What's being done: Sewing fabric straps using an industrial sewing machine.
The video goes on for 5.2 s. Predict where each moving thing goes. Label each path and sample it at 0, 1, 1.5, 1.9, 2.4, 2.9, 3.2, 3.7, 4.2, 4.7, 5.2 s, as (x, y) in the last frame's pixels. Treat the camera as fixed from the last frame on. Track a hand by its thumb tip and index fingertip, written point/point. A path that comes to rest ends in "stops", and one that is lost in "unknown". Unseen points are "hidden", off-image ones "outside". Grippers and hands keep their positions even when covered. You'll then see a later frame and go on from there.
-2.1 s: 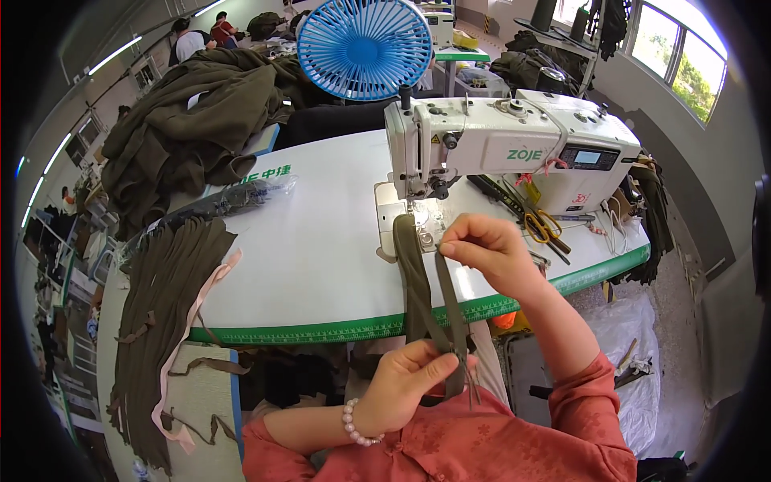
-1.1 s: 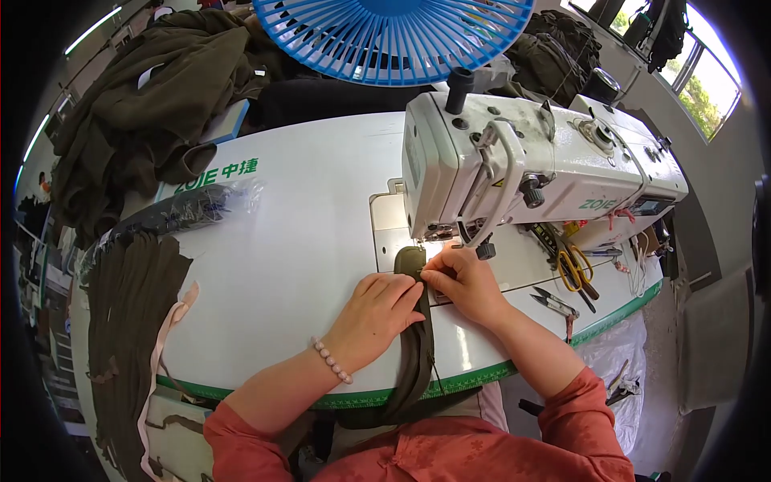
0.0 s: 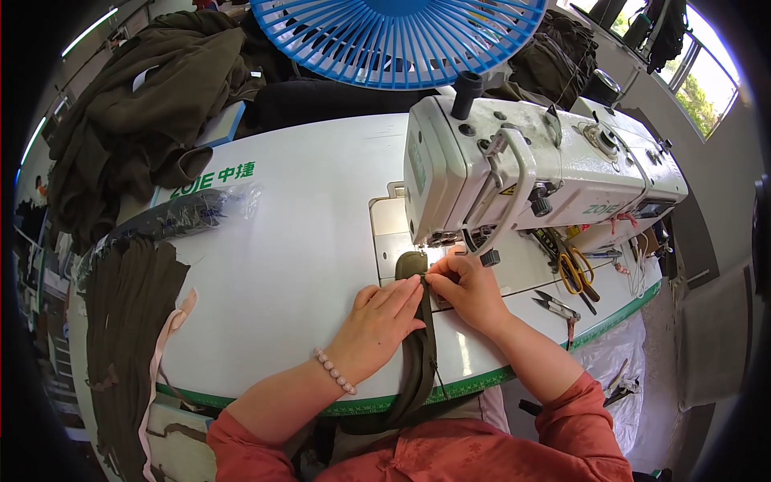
olive fabric strap with zipper: (417, 359) (425, 367) (432, 363) (437, 361) (429, 358) (433, 360) (433, 358) (433, 356) (431, 360) (433, 417) (416, 424)
left hand: (419, 327)/(421, 289) (430, 345)/(427, 290) (437, 323)/(432, 272) (442, 319)/(434, 271) unknown
right hand: (431, 278)/(436, 275) (457, 299)/(437, 285) (460, 293)/(440, 272) (464, 290)/(443, 270) (456, 288)/(437, 268) (457, 290)/(439, 267) (458, 288)/(440, 265) (460, 288)/(445, 266) (457, 294)/(442, 272) (499, 383)/(486, 371) (415, 454)/(409, 429)

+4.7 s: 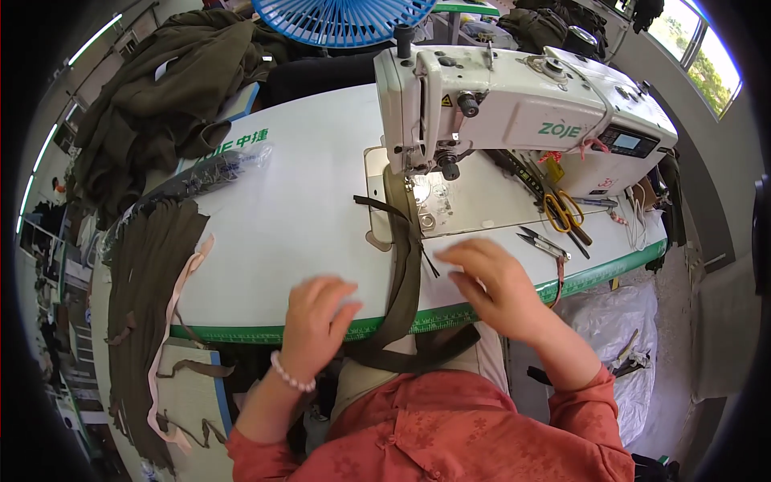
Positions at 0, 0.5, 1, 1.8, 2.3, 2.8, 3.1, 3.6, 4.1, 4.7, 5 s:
olive fabric strap with zipper: (399, 316) (396, 346) (445, 397) (425, 372) (425, 357) (423, 359) (426, 341) (433, 336) (430, 318) (428, 307) (420, 299)
left hand: (359, 307)/(353, 284) (364, 396)/(355, 383) (408, 454)/(405, 427) (430, 430)/(427, 430) (432, 415)/(424, 416) (436, 417)/(425, 424) (428, 408)/(420, 409) (407, 284)/(417, 275) (409, 263)/(421, 256) (417, 264)/(424, 236) (414, 267)/(418, 236)
right hand: (456, 276)/(439, 258) (394, 378)/(392, 354) (446, 423)/(427, 409) (436, 422)/(436, 395) (446, 414)/(449, 378) (454, 402)/(445, 393) (457, 399)/(448, 389) (465, 403)/(457, 393) (459, 392)/(448, 378) (464, 393)/(449, 379) (453, 388)/(436, 377)

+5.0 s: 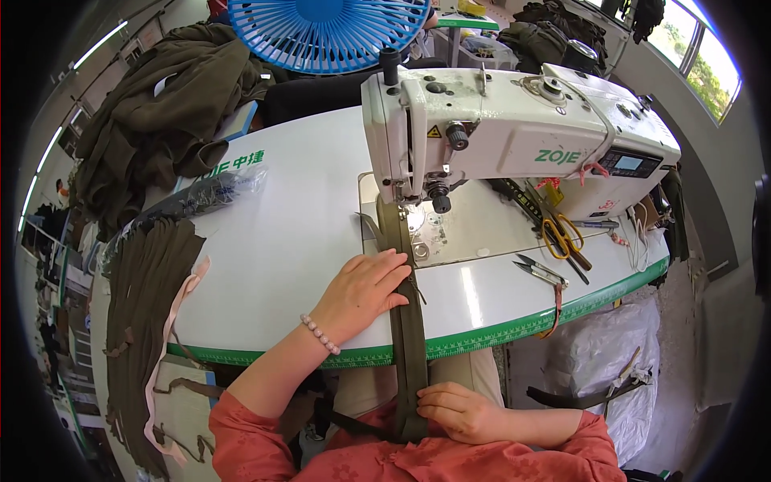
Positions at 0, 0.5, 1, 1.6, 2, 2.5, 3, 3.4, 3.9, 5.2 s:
olive fabric strap with zipper: (408, 331) (403, 316) (401, 307) (407, 297) (404, 288) (409, 289) (410, 302) (410, 304) (401, 293) (397, 271)
left hand: (403, 300)/(407, 269) (400, 282)/(401, 254) (401, 258)/(404, 246) (394, 208)/(382, 211) (390, 181)/(383, 181) (375, 174)/(375, 154) (406, 266)/(409, 242) (409, 279)/(406, 246) (404, 268)/(398, 235) (396, 246)/(396, 220)
right hand: (439, 419)/(421, 409) (435, 402)/(416, 389) (434, 392)/(414, 377) (442, 395)/(421, 377) (442, 393)/(421, 375) (441, 394)/(423, 377) (430, 401)/(418, 384) (434, 396)/(417, 379) (429, 380)/(408, 363) (419, 291)/(405, 277)

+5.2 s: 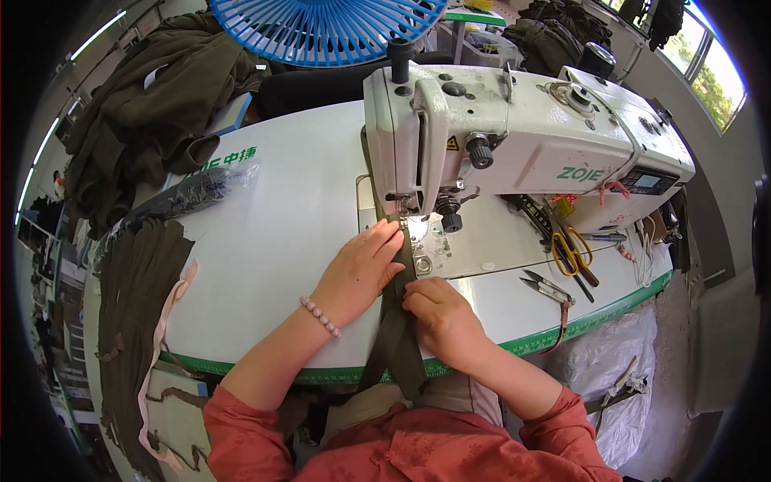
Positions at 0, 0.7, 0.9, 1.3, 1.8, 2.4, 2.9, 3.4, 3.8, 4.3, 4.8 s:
olive fabric strap with zipper: (398, 295) (397, 354) (397, 427) outside outside outside outside outside outside outside outside
left hand: (396, 266)/(397, 238) (395, 460)/(384, 452) outside outside unknown
right hand: (422, 317)/(406, 304) (411, 432)/(412, 414) (396, 480)/(396, 450) outside unknown

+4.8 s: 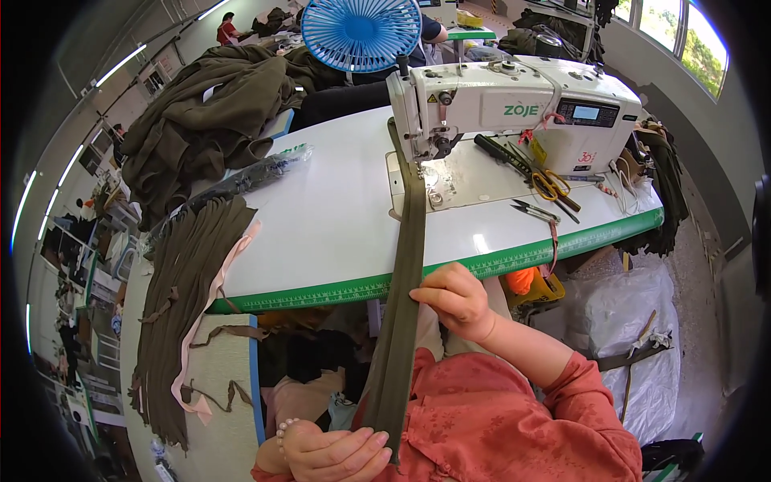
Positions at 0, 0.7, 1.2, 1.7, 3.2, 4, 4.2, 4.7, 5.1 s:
olive fabric strap with zipper: (408, 259) (431, 231) (429, 218) (423, 201) (420, 180) (425, 214) (427, 218) (432, 222) (433, 224)
left hand: (370, 457)/(381, 448) (431, 229)/(428, 199) (431, 229)/(429, 193) (427, 216)/(425, 184) (421, 193)/(422, 171) (422, 293)/(419, 286) (432, 291)/(433, 286) (438, 298)/(442, 298) (439, 296)/(444, 296)
right hand: (430, 298)/(420, 291) (458, 305)/(446, 292) (455, 300)/(440, 285) (451, 280)/(437, 269) (437, 207)/(427, 197) (454, 285)/(455, 273) (455, 295)/(456, 283) (454, 301)/(460, 287) (457, 302)/(463, 289)

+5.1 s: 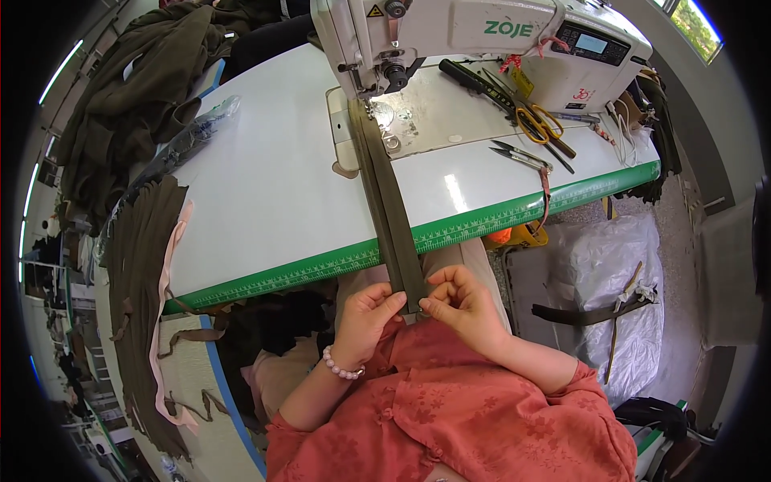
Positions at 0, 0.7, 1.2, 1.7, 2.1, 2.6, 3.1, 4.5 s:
olive fabric strap with zipper: (383, 193) (383, 193) (383, 185) (376, 174) (375, 163) (376, 162) (383, 160) (363, 141)
left hand: (401, 295)/(407, 291) (405, 291)/(406, 288) (406, 291)/(410, 287) (363, 143)/(355, 143) (373, 129)/(358, 147) (369, 136)/(359, 147) (376, 153)/(374, 128) (371, 155)/(367, 117)
right hand: (425, 302)/(432, 281) (441, 301)/(442, 294) (441, 310)/(428, 297) (421, 317)/(408, 303) (417, 315)/(395, 301) (419, 320)/(402, 302) (440, 308)/(422, 297) (400, 265)/(395, 259)

